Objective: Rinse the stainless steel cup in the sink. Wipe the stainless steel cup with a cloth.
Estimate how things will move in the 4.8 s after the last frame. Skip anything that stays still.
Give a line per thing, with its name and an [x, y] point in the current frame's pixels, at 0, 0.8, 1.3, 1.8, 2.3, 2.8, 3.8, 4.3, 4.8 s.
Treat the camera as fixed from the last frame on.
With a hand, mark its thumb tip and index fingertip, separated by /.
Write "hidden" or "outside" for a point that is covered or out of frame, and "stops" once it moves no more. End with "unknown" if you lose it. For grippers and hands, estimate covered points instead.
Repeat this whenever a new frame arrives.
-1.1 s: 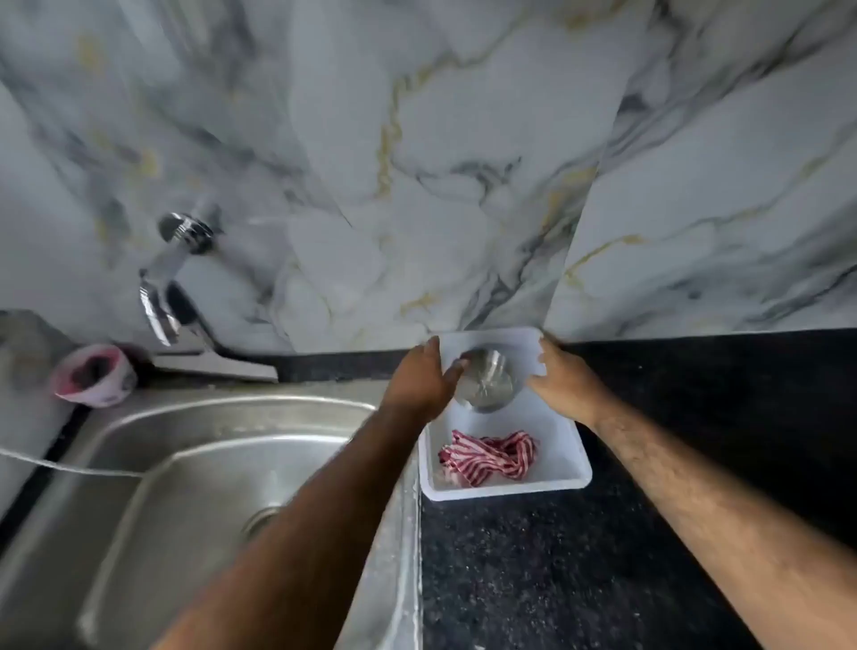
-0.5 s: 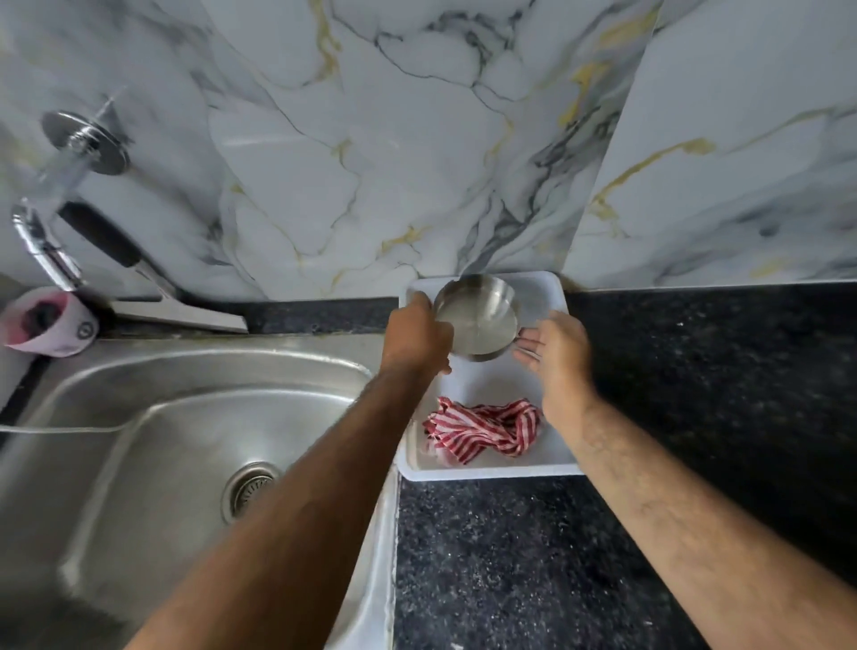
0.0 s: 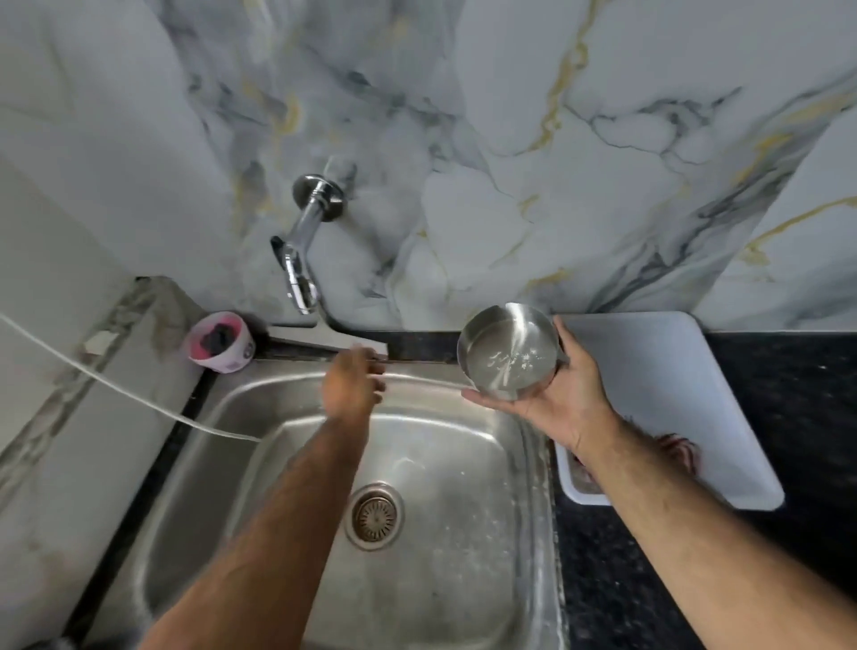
stainless steel cup: [509, 351] [323, 333] [307, 334] [315, 377] [351, 413] [553, 332] [620, 362] [482, 331] [427, 347]
red and white striped cloth: [674, 453] [674, 453] [674, 453] [674, 453] [674, 453] [674, 453] [596, 342] [476, 326] [426, 330]
left hand: [358, 342]/[376, 358] [321, 277]/[310, 286] [324, 275]/[310, 287] [327, 270]/[293, 282] [327, 269]/[295, 279] [499, 420]/[490, 438] [592, 355]/[598, 346] [467, 317]/[465, 326] [405, 330]/[413, 323]
right hand: [541, 316]/[492, 333] [359, 298]/[306, 320] [331, 297]/[294, 304] [318, 334]/[315, 330] [337, 436]/[349, 388] [597, 300]/[514, 313] [626, 309]/[572, 318] [502, 287]/[452, 295] [444, 293]/[398, 312]

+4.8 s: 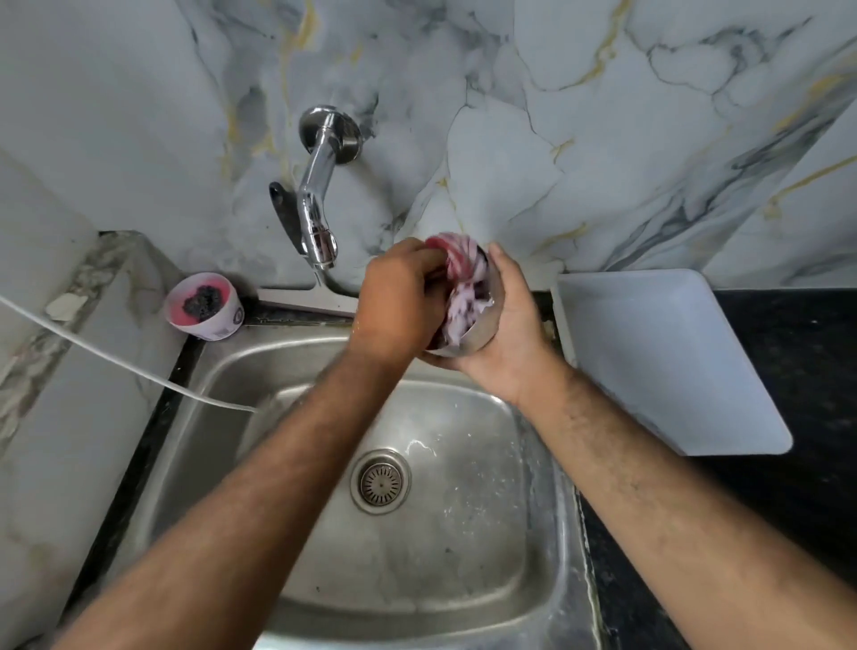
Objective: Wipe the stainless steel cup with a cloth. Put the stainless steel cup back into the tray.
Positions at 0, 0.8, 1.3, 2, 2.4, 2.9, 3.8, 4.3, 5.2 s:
stainless steel cup: [470, 303] [471, 302] [507, 296] [447, 278] [441, 293] [427, 342] [493, 340] [626, 307] [628, 332]
red and white striped cloth: [459, 285] [459, 289] [480, 295] [506, 295] [508, 300] [381, 300] [466, 382] [527, 310] [610, 349]
left hand: [439, 285]/[446, 278] [434, 286]/[440, 280] [483, 284]/[471, 287] [493, 332]/[478, 293] [501, 333]/[504, 314] [414, 357]/[407, 298] [481, 374]/[487, 378] [522, 285]/[533, 267] [616, 332]/[625, 317]
right hand: [484, 244]/[428, 267] [483, 245]/[432, 269] [534, 269]/[464, 269] [514, 259]/[484, 279] [511, 285]/[473, 277] [435, 276]/[436, 267] [480, 301]/[455, 286] [673, 279]/[641, 283] [629, 290]/[609, 300]

